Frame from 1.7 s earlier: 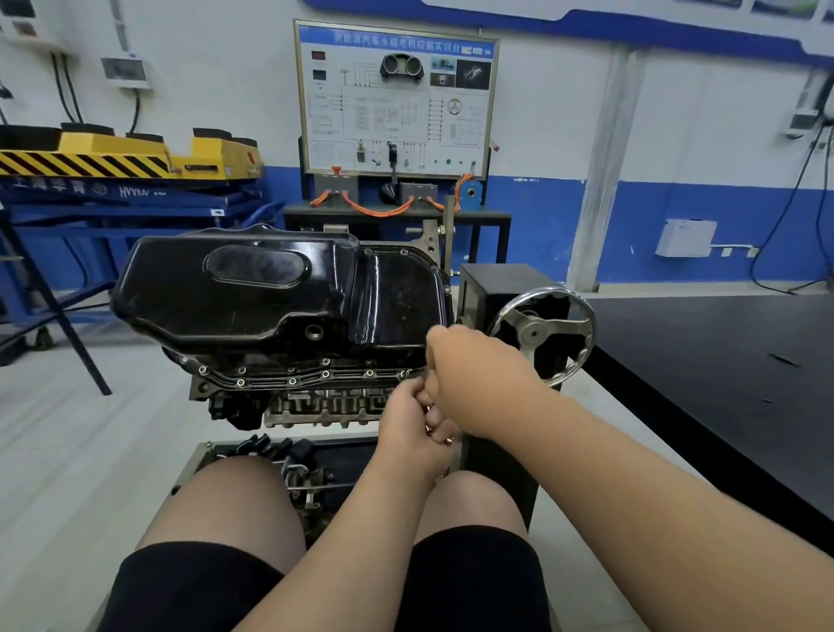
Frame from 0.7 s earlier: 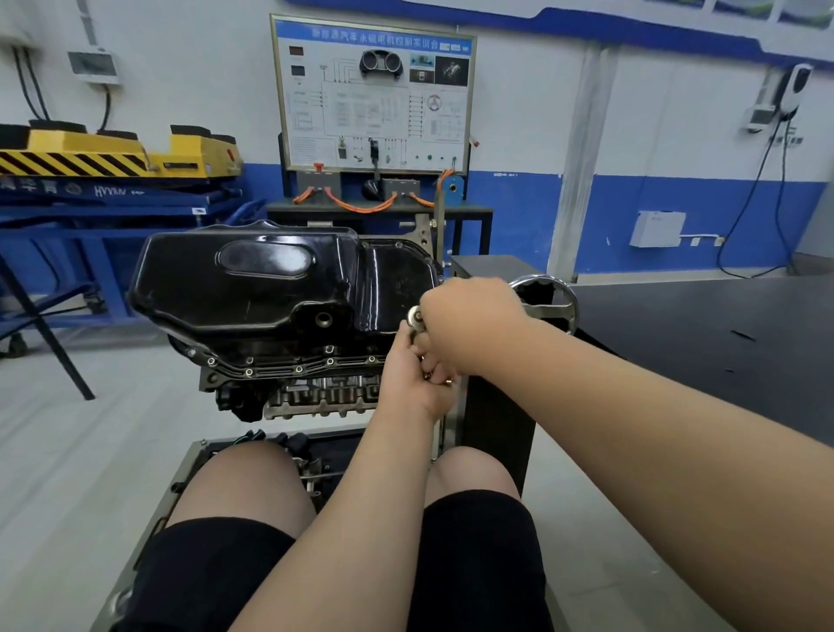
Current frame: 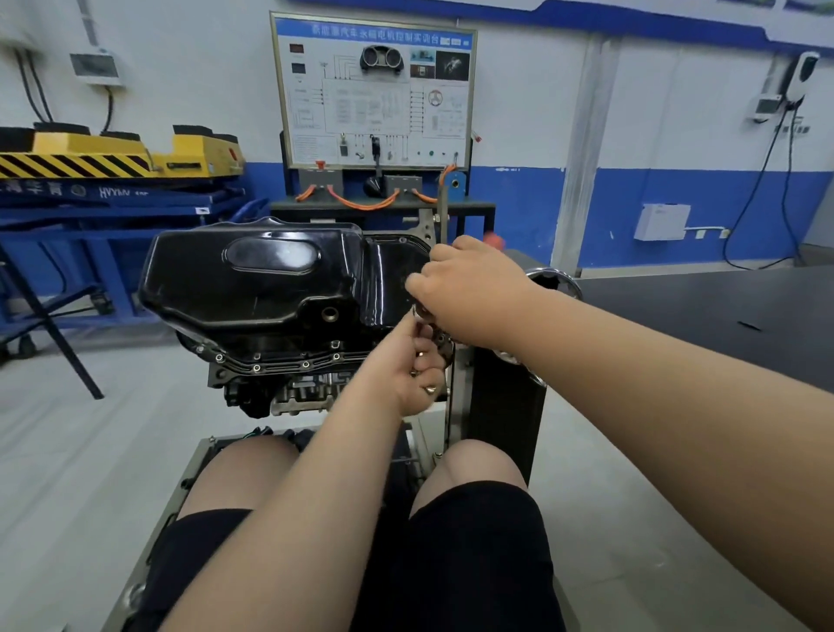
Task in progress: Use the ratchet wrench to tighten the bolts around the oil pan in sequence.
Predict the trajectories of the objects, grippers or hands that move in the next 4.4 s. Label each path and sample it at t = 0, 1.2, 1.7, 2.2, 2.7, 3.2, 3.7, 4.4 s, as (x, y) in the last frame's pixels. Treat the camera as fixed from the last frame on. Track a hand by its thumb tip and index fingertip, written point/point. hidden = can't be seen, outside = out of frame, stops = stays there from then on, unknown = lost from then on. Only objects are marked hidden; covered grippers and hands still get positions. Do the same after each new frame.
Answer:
ratchet wrench with red handle: (440, 295) (426, 299) (445, 287) (446, 273) (449, 281) (432, 269) (430, 267) (431, 374)
left hand: (427, 307)/(427, 332) (427, 317)/(425, 326) (428, 320)/(410, 335) (426, 322)/(406, 342) (420, 325)/(398, 343) (424, 323)/(403, 334) (418, 325)/(399, 343) (402, 325)/(397, 340)
right hand: (426, 300)/(422, 293) (426, 300)/(418, 278) (432, 304)/(418, 283) (431, 306)/(411, 289) (420, 306)/(411, 290) (432, 307)/(410, 292) (425, 302)/(405, 289) (397, 322)/(439, 322)

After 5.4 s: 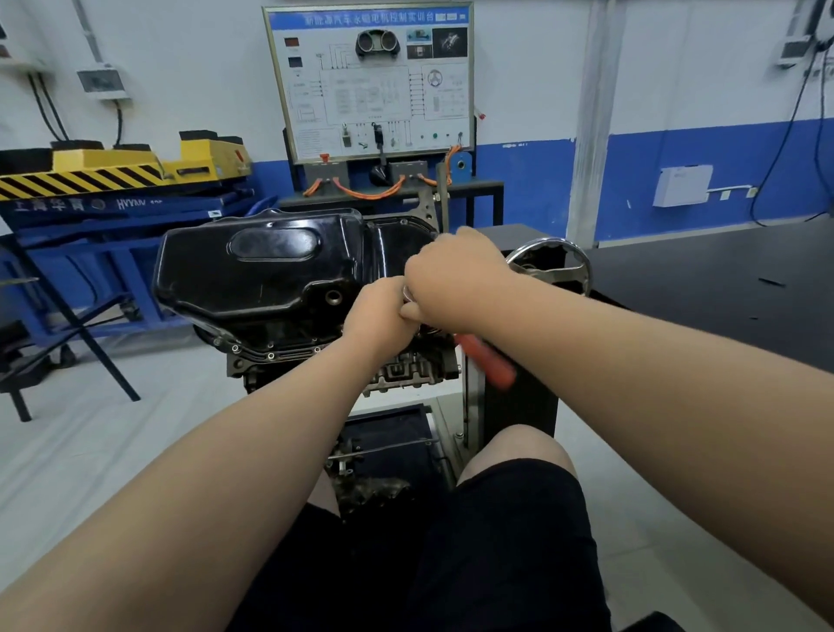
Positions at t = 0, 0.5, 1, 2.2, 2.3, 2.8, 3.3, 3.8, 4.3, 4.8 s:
ratchet wrench with red handle: (463, 341) (440, 348) (462, 343) (414, 346) (470, 336) (472, 336) (471, 333) (414, 291) (464, 296) (525, 282)
left hand: (402, 307)/(403, 318) (401, 310)/(402, 322) (399, 310)/(398, 321) (401, 310)/(411, 319) (407, 308)/(405, 321) (410, 311)/(408, 326) (417, 314)/(410, 323) (415, 308)/(409, 320) (407, 316)/(402, 329) (402, 402)/(410, 389)
right hand: (403, 289)/(432, 287) (399, 293)/(436, 295) (405, 292)/(427, 288) (404, 283)/(443, 293) (407, 290)/(431, 289) (416, 288)/(441, 291) (417, 285)/(439, 287) (413, 289)/(428, 283) (423, 289)/(437, 294) (420, 282)/(422, 278)

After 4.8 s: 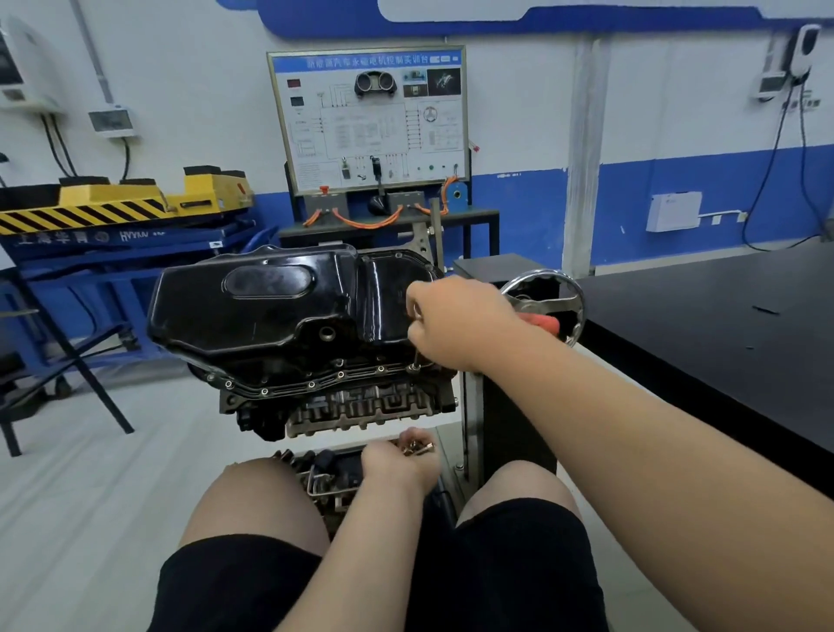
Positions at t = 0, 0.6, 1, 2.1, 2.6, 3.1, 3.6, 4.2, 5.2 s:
ratchet wrench with red handle: (516, 318) (532, 310) (554, 343) (547, 333) (551, 336) (554, 339) (557, 341) (545, 343) (460, 306)
handful of small metal bolts: (417, 447) (449, 389) (457, 391) (454, 380) (454, 381) (453, 381) (454, 381) (458, 388) (459, 369)
left hand: (397, 439)/(405, 425) (448, 376)/(459, 368) (459, 369)/(466, 365) (453, 360)/(456, 359) (459, 368)/(463, 358) (447, 355)/(456, 357) (448, 353)/(456, 357) (446, 357)/(458, 360) (449, 341)/(460, 343)
right hand: (413, 319)/(414, 314) (519, 303)/(517, 307) (543, 338)/(541, 343) (538, 329)/(535, 327) (539, 332)/(535, 335) (544, 333)/(542, 332) (547, 335)/(543, 337) (535, 334)/(531, 343) (457, 305)/(437, 285)

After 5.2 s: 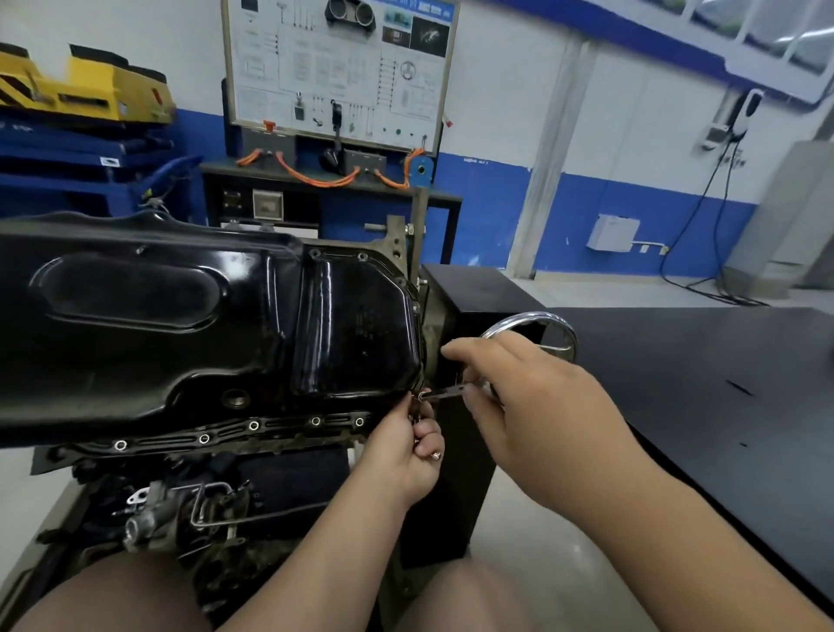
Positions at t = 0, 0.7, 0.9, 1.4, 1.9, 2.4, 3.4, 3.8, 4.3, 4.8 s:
ratchet wrench with red handle: (464, 390) (449, 392) (468, 389) (494, 395) (532, 458) (537, 404) (501, 435) (499, 361) (509, 364) (506, 381)
handful of small metal bolts: (422, 430) (409, 441) (409, 438) (413, 443) (456, 446) (473, 453) (482, 464) (486, 469) (491, 468) (491, 478)
left hand: (414, 388)/(429, 394) (413, 391)/(425, 396) (411, 392)/(426, 395) (413, 391)/(427, 397) (443, 374)/(461, 381) (439, 369)/(466, 387) (461, 364)/(475, 388) (458, 366)/(480, 387) (465, 366)/(487, 394) (462, 368)/(487, 406)
right hand: (459, 387)/(431, 346) (448, 381)/(448, 371) (447, 381)/(443, 349) (466, 380)/(452, 362) (471, 394)/(471, 353) (473, 381)/(524, 381) (461, 357)/(536, 386) (485, 372)/(501, 345) (490, 376)/(509, 342) (486, 396)/(522, 370)

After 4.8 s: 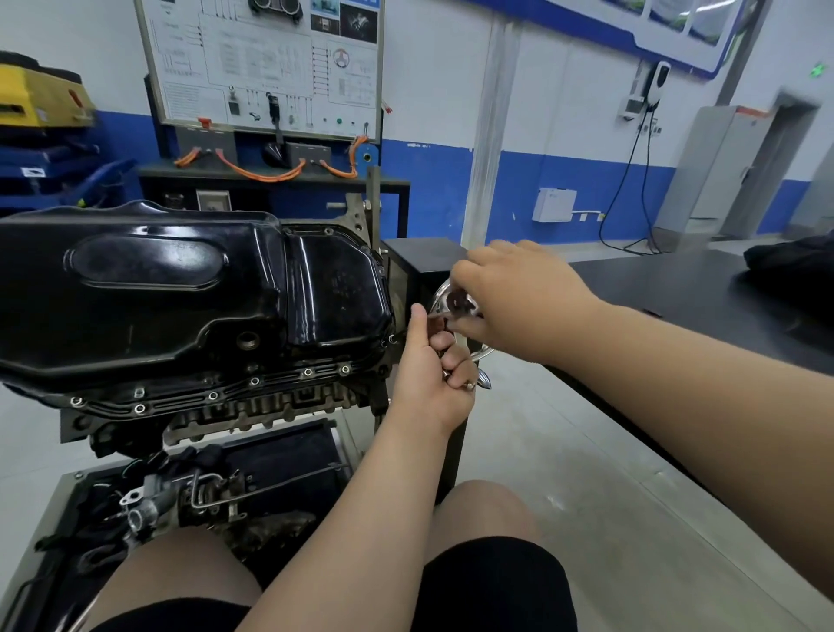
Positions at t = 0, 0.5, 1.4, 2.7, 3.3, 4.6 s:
ratchet wrench with red handle: (459, 304) (461, 307) (467, 308) (450, 320) (460, 317) (444, 333)
handful of small metal bolts: (456, 379) (458, 382) (457, 383) (449, 387) (453, 390) (447, 395)
right hand: (445, 314)/(469, 293) (444, 317)/(465, 298) (467, 308)/(475, 290) (456, 312)/(474, 309) (450, 319)/(461, 302) (445, 325)/(452, 309)

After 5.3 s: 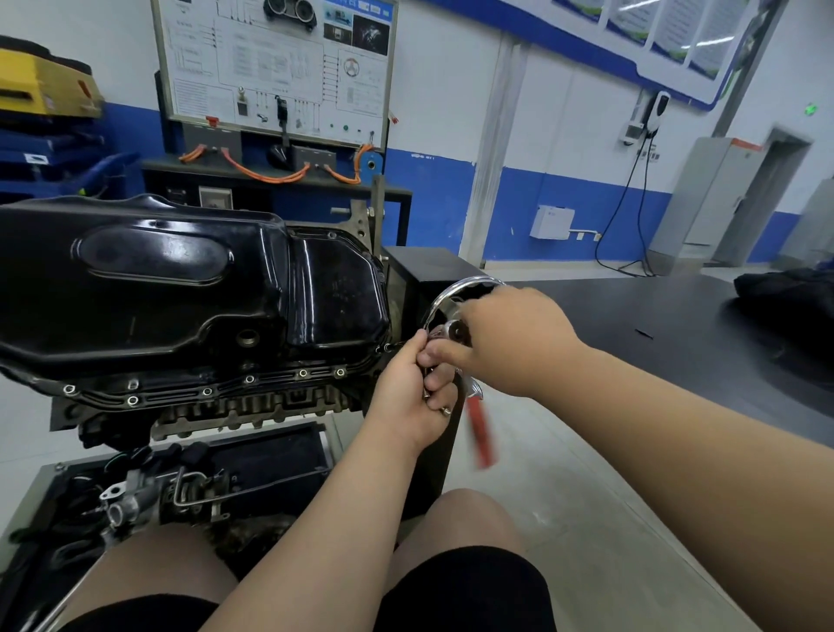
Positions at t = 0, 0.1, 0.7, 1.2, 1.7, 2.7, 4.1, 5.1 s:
ratchet wrench with red handle: (470, 388) (447, 402) (439, 343) (463, 314) (457, 330) (468, 376) (449, 173) (441, 176)
handful of small metal bolts: (435, 403) (428, 398) (434, 406) (437, 408) (430, 404) (417, 449) hidden (351, 227)
left hand: (427, 330)/(436, 345) (429, 329)/(435, 349) (428, 320)/(436, 346) (427, 328)/(436, 349) (423, 328)/(426, 350) (409, 429)/(426, 416) (380, 233)/(365, 243) (369, 227)/(369, 229)
right hand: (423, 339)/(472, 342) (419, 339)/(475, 351) (438, 343)/(458, 325) (455, 324)/(455, 313) (456, 336)/(455, 319) (408, 331)/(440, 340) (433, 172)/(442, 184) (420, 173)/(427, 184)

